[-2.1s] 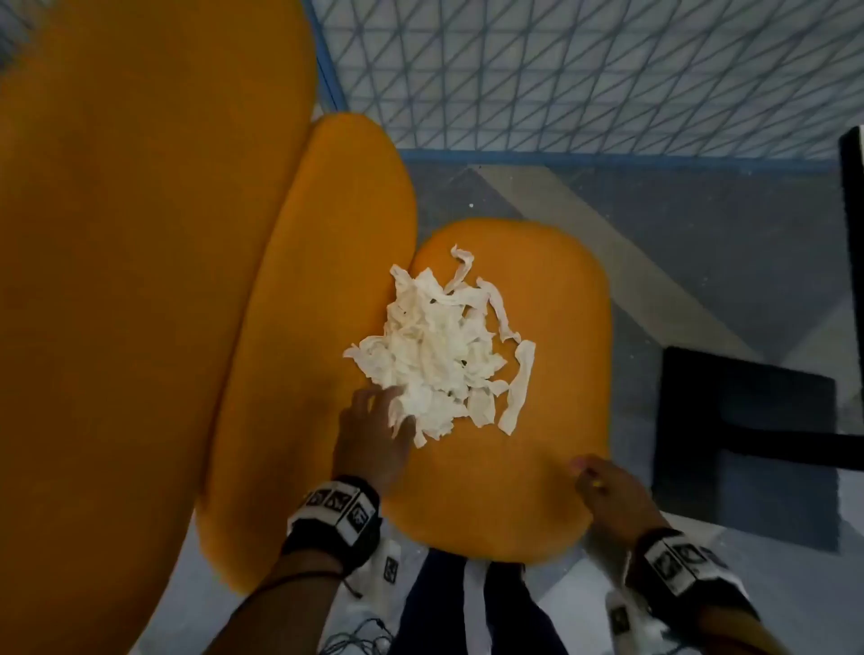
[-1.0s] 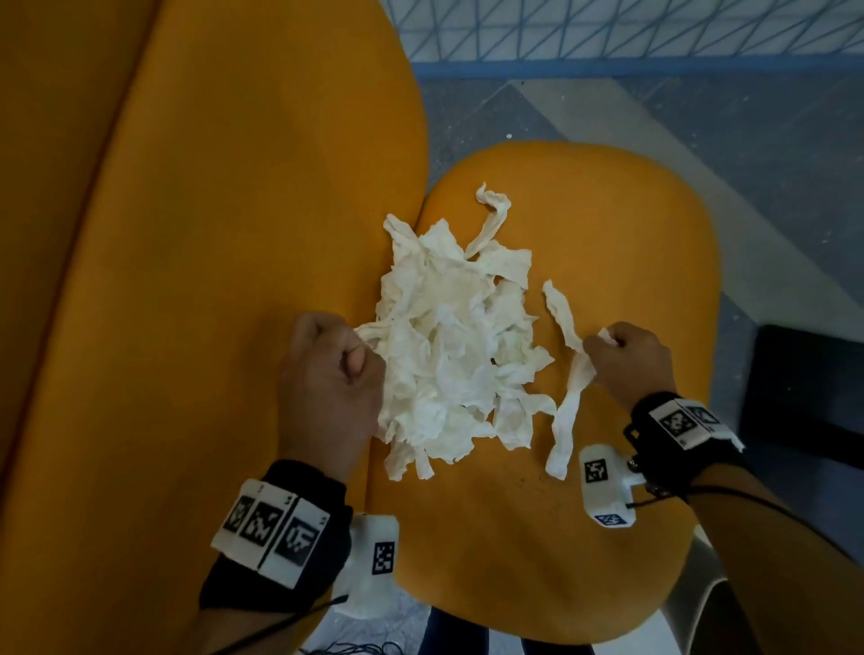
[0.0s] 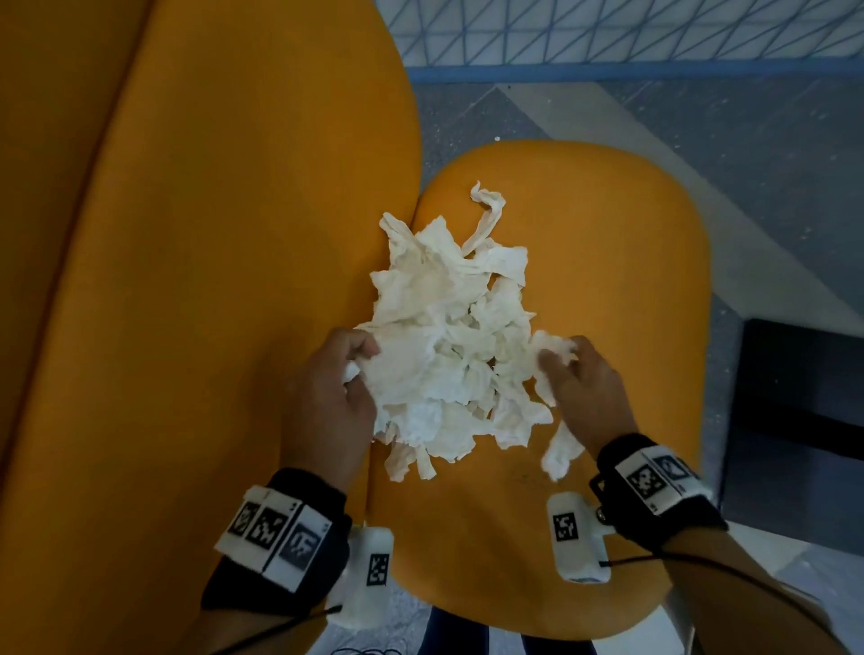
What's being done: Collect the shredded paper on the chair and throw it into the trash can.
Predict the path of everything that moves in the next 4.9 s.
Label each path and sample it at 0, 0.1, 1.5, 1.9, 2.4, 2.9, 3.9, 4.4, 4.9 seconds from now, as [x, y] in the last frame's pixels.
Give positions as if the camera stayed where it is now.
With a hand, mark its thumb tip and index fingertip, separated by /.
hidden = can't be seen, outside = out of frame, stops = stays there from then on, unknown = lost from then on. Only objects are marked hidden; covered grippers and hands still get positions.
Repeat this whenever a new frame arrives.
bunch of white shredded paper: [551, 367] [514, 386] [442, 405] [462, 422] [507, 440] [588, 461] [542, 407] [570, 440] [642, 556]
left hand: [352, 373]/[376, 352] [374, 351]/[382, 329] [382, 400]/[373, 401] [394, 417]/[376, 370] [375, 396]/[384, 416] [472, 442]/[487, 440] [524, 474]/[507, 467] [519, 471]/[509, 448] [505, 519]/[517, 513]
right hand: [542, 349]/[550, 359] [497, 371]/[523, 355] [460, 395]/[474, 394] [505, 404]/[518, 412] [541, 397]/[550, 437] [644, 472]/[633, 467] [586, 394]/[603, 355] [601, 437]/[608, 466] [684, 567]/[682, 549]

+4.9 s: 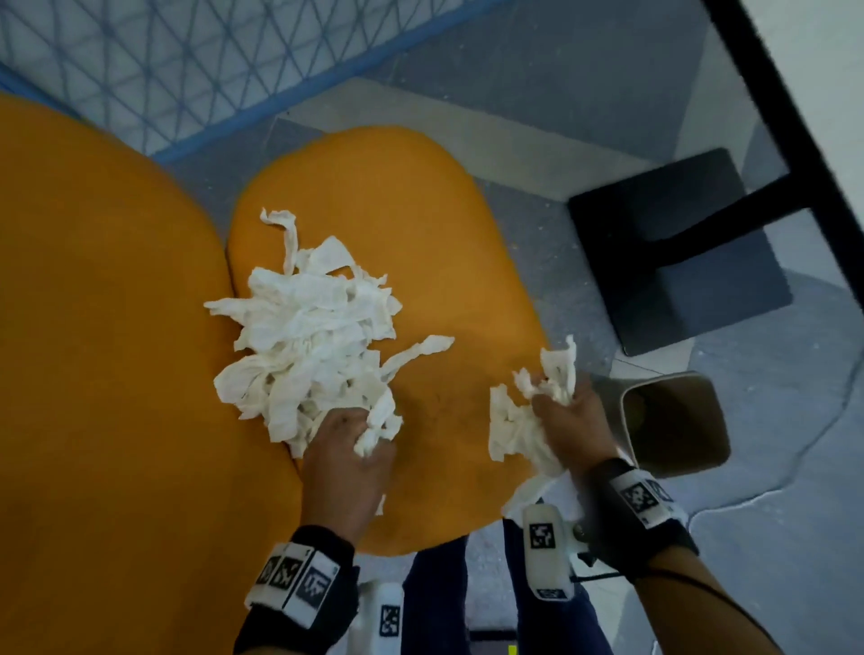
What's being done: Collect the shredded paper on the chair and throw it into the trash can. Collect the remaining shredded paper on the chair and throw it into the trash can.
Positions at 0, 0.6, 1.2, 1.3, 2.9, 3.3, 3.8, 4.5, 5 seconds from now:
bunch of white shredded paper: [527, 412] [656, 528] [684, 467] [675, 451] [642, 419] stops
left hand: [387, 441]/[390, 431] [716, 489]/[699, 506] [761, 519]/[779, 514] [737, 501]/[759, 493] unknown
right hand: [531, 397]/[526, 387] [818, 505]/[744, 513] [809, 504]/[780, 496] [801, 487]/[774, 480] unknown

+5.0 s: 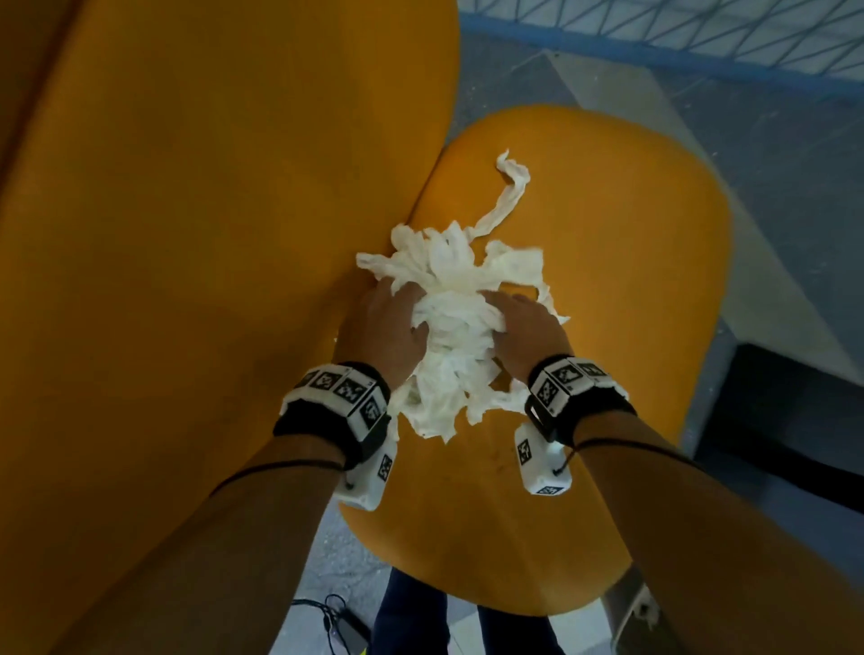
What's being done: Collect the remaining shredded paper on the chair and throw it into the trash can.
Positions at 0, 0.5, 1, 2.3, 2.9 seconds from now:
bunch of white shredded paper: [452, 331] [435, 344] [452, 353] [568, 473] outside
left hand: [423, 323]/[423, 296] [346, 322]/[390, 278] [417, 337]/[391, 351] [472, 449]/[499, 457] outside
right hand: [504, 329]/[479, 289] [504, 312]/[536, 349] [542, 327]/[530, 347] [624, 478]/[629, 465] outside

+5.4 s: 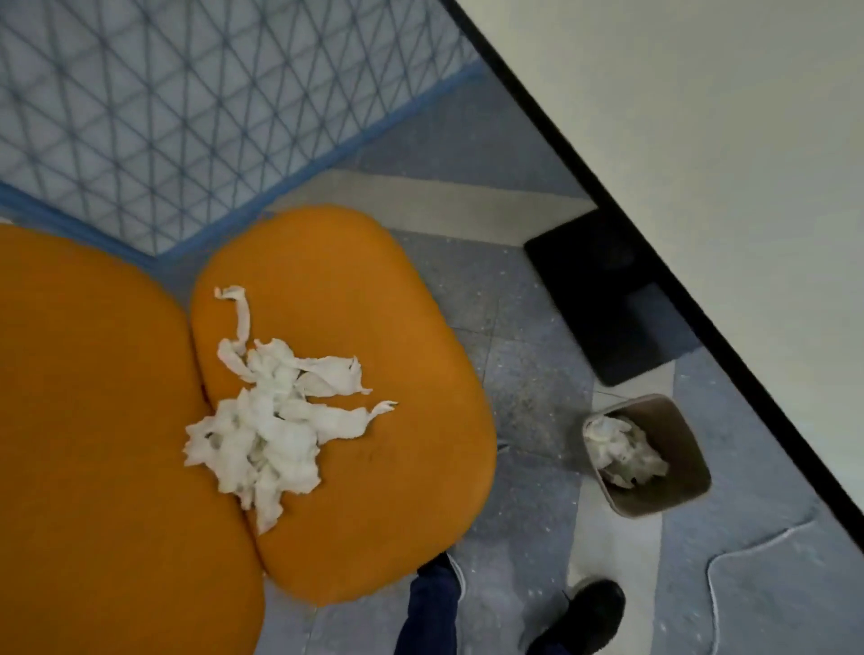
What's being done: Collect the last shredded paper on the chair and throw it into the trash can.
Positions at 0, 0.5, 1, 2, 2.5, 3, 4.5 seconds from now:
bunch of white shredded paper: hidden hidden hidden [319, 384] [320, 399] [327, 377] [615, 532]

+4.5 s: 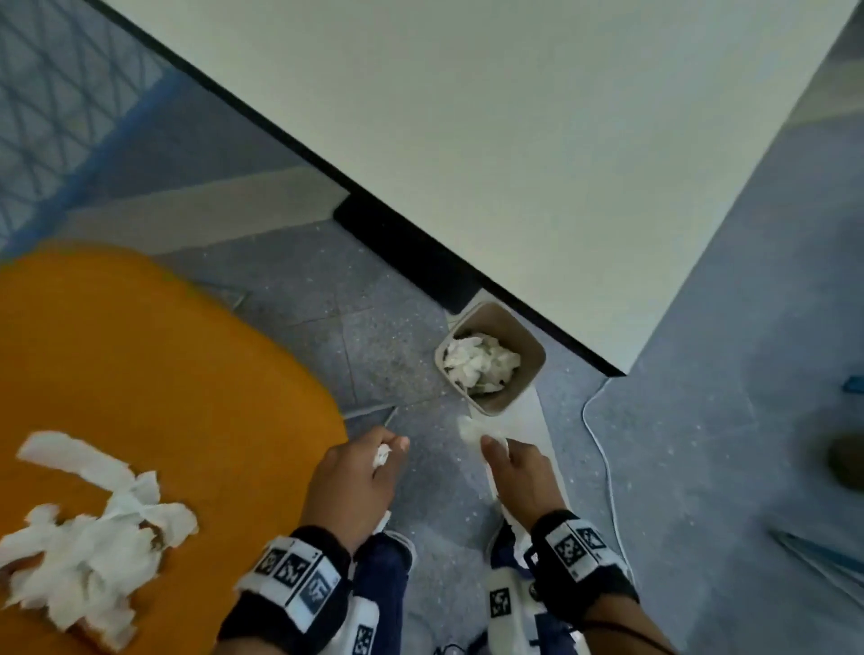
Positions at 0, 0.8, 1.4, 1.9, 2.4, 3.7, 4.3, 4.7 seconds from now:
bunch of white shredded paper: [475, 435] [505, 371] [486, 353] [489, 361] stops
bunch of white shredded paper: [95, 547] [95, 547] [95, 547] [95, 547] [95, 547] [95, 547] [99, 539] [77, 540]
left hand: [406, 440]/[402, 458] [520, 353]/[541, 328] [506, 353]/[514, 328] [484, 415]/[489, 390] unknown
right hand: [486, 436]/[478, 455] [561, 390]/[555, 371] [514, 365]/[521, 345] [548, 455]/[539, 430] unknown

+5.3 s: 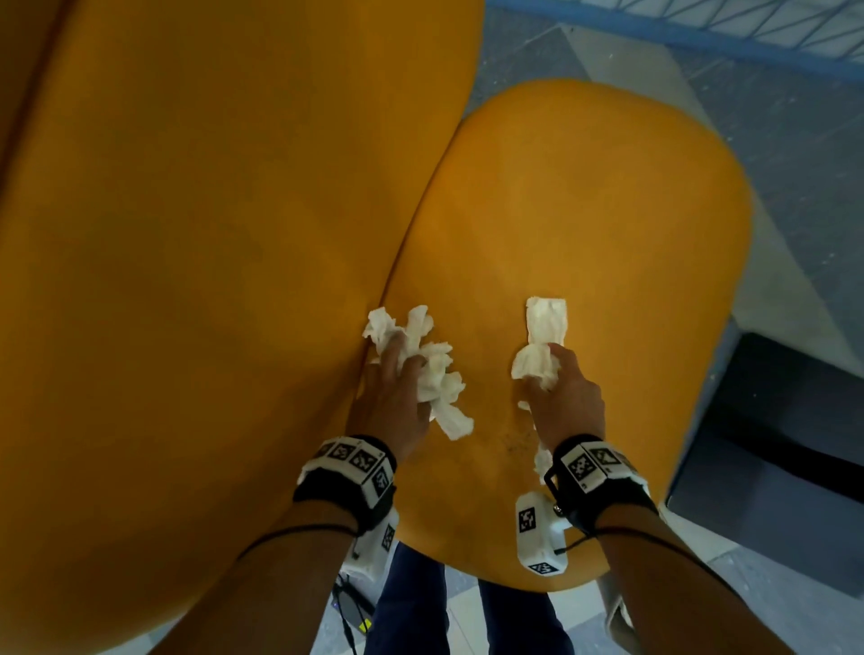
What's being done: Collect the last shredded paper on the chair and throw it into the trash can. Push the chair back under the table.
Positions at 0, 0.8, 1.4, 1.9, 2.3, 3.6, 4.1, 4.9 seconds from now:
bunch of white shredded paper: [429, 365] [436, 404] [506, 497] [578, 624] outside [652, 592] stops
left hand: [428, 402]/[425, 363] [441, 414]/[430, 410] [525, 514]/[591, 543] outside outside [653, 634]/[689, 621] outside/[598, 651] unknown
right hand: [532, 374]/[549, 343] [605, 383]/[593, 411] [640, 572]/[628, 570] outside outside outside outside unknown

